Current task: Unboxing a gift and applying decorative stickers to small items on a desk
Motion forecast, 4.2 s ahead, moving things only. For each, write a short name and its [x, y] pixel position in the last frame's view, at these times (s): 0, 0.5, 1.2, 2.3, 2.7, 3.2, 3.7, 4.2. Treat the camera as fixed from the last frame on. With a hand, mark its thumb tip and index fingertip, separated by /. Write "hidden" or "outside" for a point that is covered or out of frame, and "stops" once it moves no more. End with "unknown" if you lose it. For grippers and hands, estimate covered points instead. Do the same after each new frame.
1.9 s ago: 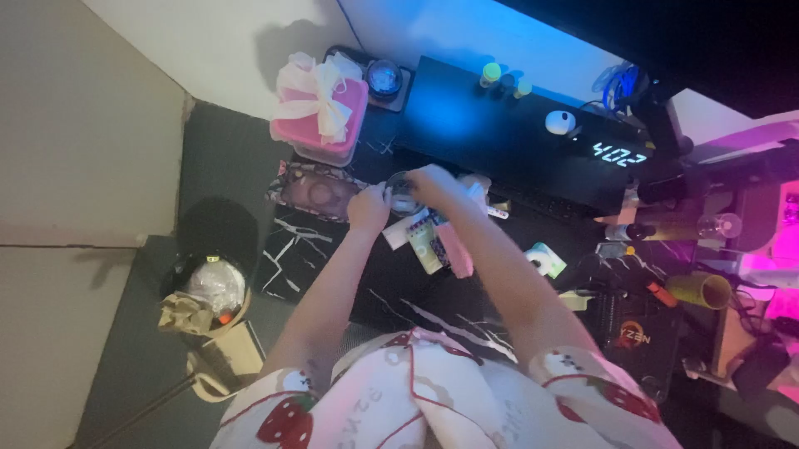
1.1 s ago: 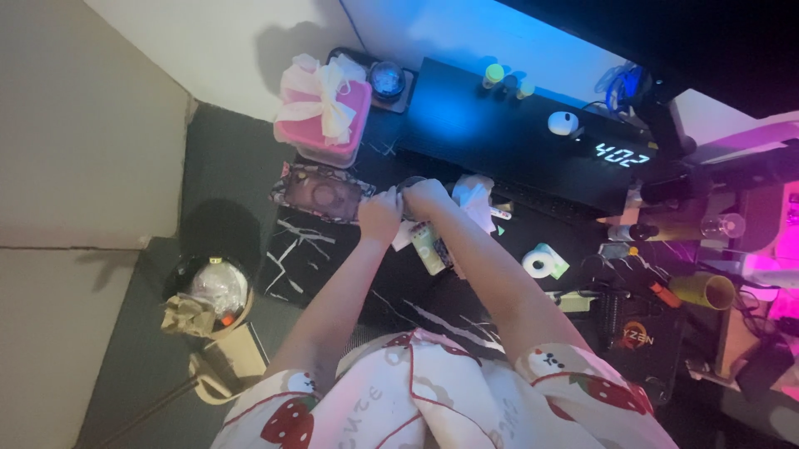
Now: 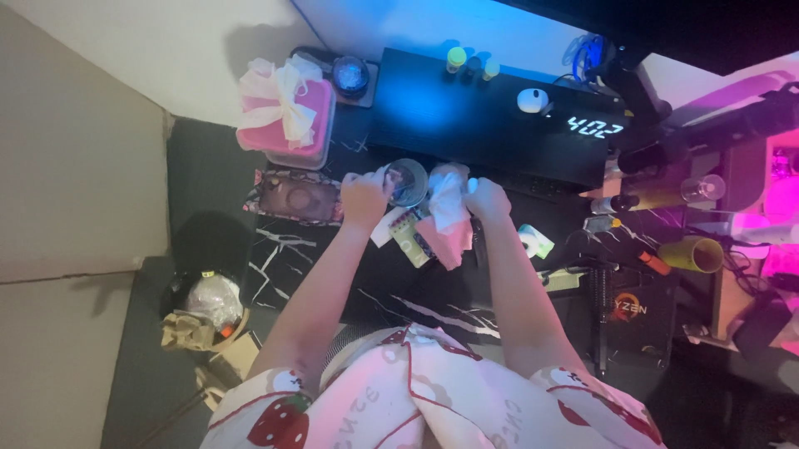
round clear plastic jar: [404, 183] [480, 185] [522, 215] [478, 193] [396, 177] [388, 178] stops
small white tube: hidden hidden [462, 195] [484, 205] [477, 193] stops
left hand: [389, 178]/[387, 168] [464, 173]/[464, 167] [493, 198]/[486, 208] [478, 216]/[492, 164] [408, 196]/[402, 154] [470, 173]/[473, 142] [512, 227]/[518, 217] [504, 206]/[506, 200]
right hand: [465, 199]/[474, 188] [509, 162]/[487, 180] [529, 201]/[564, 203] [500, 174]/[475, 192] [512, 220]/[516, 213] [511, 208]/[517, 206] [531, 225]/[534, 222] [523, 214]/[527, 214]

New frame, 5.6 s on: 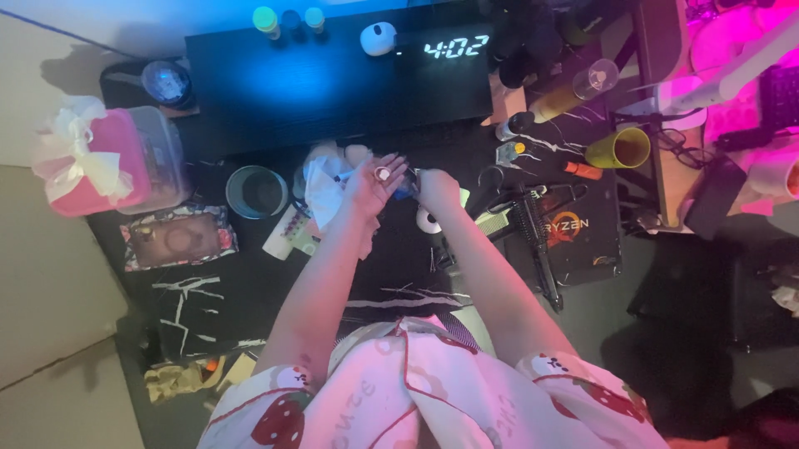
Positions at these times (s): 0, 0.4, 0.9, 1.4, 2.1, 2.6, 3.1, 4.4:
pink box lid: [97, 166] [97, 166] [97, 166] [97, 166] [97, 166] [97, 166] [97, 166] [127, 170]
bunch of small hair clips and ties: [382, 173] [383, 176] [366, 176] [357, 169] [357, 171] [361, 171] [359, 166] hidden
left hand: [372, 153]/[394, 154] [368, 152]/[390, 154] [358, 150]/[377, 151] [348, 146]/[371, 143] [348, 153]/[365, 149] [346, 151]/[370, 150] [350, 150]/[366, 143] [47, 156]/[70, 188]
right hand: [415, 189]/[418, 188] [386, 186]/[386, 177] [371, 183]/[372, 171] [374, 176]/[363, 162] [422, 186]/[425, 179] [415, 178]/[417, 172] [372, 158]/[364, 147] [68, 130]/[139, 110]

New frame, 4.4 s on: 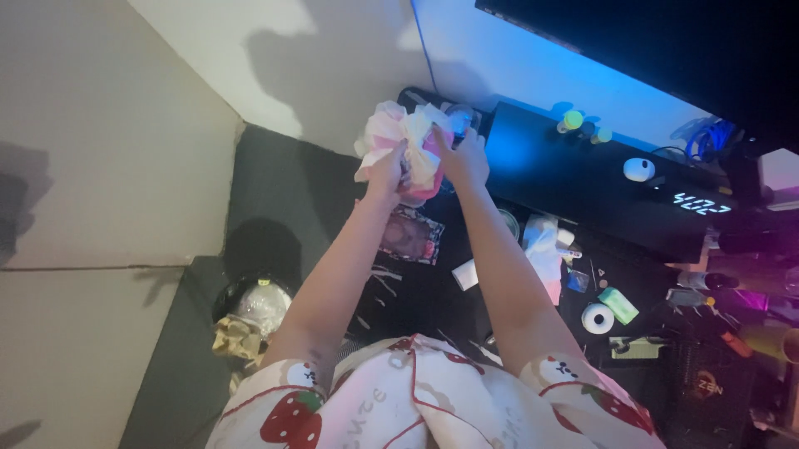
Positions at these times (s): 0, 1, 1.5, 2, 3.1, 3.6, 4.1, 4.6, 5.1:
pink box lid: [412, 165] [408, 166] [409, 155] [408, 157] [437, 132] [388, 139] [417, 165] [414, 165] [411, 162]
white ribbon bow: [406, 138] [415, 141] [419, 135] [418, 135] [458, 127] [410, 127] [425, 143] [413, 138] [412, 135]
left hand: [401, 135]/[402, 163] [418, 124]/[403, 132] [386, 127]/[389, 148] [370, 133]/[376, 149] [366, 127]/[389, 141] [331, 96]/[330, 98] [390, 130]/[374, 132] [390, 132]/[384, 146] [388, 126]/[379, 143]
right hand: [432, 127]/[464, 133] [413, 131]/[441, 120] [425, 117]/[449, 109] [422, 119]/[446, 115] [473, 99]/[492, 96] [414, 99]/[431, 96] [443, 121]/[457, 126] [449, 140]/[446, 142] [449, 138]/[453, 132]

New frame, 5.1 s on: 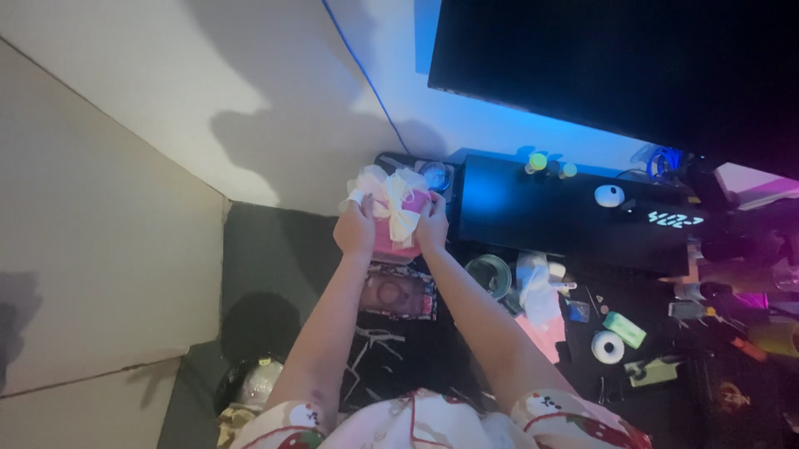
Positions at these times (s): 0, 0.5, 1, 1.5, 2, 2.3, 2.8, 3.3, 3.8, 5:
small white tube: [563, 286] [563, 286] [563, 286] [563, 286] [563, 286] [563, 286] [563, 286] hidden hidden [491, 256]
left hand: [368, 197]/[363, 213] [371, 198]/[365, 214] [356, 200]/[334, 195] [388, 212]/[378, 199] [370, 207]/[368, 198] [381, 216]/[382, 202] [480, 232]/[489, 219] [587, 294]/[597, 280] [562, 286]/[559, 271] [493, 264]/[484, 264]
right hand: [427, 198]/[430, 190] [425, 189]/[417, 191] [397, 191]/[421, 201] [385, 189]/[407, 185] [387, 183]/[399, 184] [405, 193]/[412, 201] [497, 217]/[501, 212] [602, 288]/[610, 286] [588, 305]/[587, 285] [544, 268]/[568, 265]

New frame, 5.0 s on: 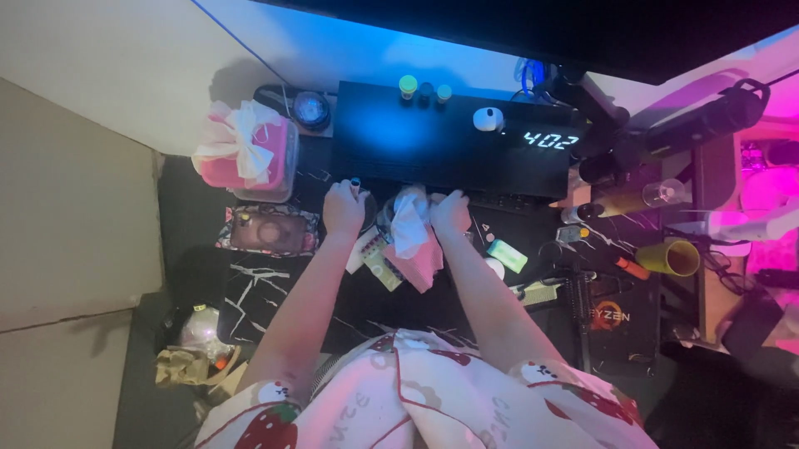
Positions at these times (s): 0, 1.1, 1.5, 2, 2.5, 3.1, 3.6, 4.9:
white earbuds case: [438, 200] [448, 212] [435, 203] [407, 210] hidden hidden hidden [478, 138]
white tissue wipe: [409, 222] [409, 222] [409, 222] [408, 234] [430, 195] [418, 186] [409, 181] [451, 228]
left hand: [364, 195]/[353, 196] [448, 198]/[446, 205] [431, 219]/[429, 194] [415, 196]/[408, 194] [377, 180]/[414, 201] [383, 184]/[414, 191] [414, 195]/[412, 185] [472, 124]/[464, 131]
right hand: [432, 199]/[457, 195] [457, 222]/[456, 201] [461, 207]/[459, 190] [408, 235]/[417, 226] [400, 218]/[400, 203] [433, 188]/[426, 185] [409, 206]/[401, 193] [479, 148]/[487, 149]

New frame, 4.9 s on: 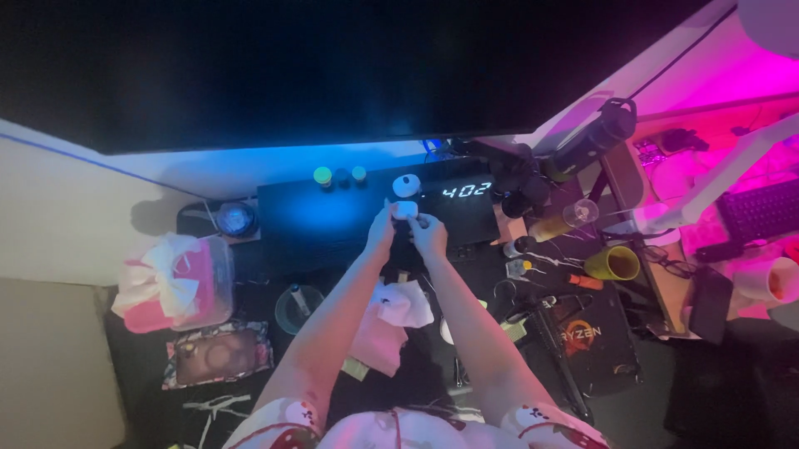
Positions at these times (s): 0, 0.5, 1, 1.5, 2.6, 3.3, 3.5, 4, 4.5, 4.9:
white earbuds case: [404, 210] [410, 205] [409, 203] [410, 204] [410, 202] [411, 202] [412, 206] [412, 233] [412, 256] [403, 244]
left hand: [394, 200]/[391, 205] [409, 191]/[411, 173] [408, 188]/[414, 173] [401, 197]/[400, 182] [402, 217]/[396, 198] [415, 214]/[398, 191] [420, 215]/[403, 198] [416, 244]/[405, 220] [423, 259]/[413, 247] [402, 226]/[403, 250]
right hand: [407, 219]/[416, 217] [402, 215]/[418, 202] [401, 213]/[416, 200] [414, 225]/[426, 212] [413, 212]/[421, 210] [454, 220]/[456, 224] [490, 242]/[481, 245] [406, 237]/[420, 218] [454, 249]/[482, 231] [412, 237]/[415, 233]

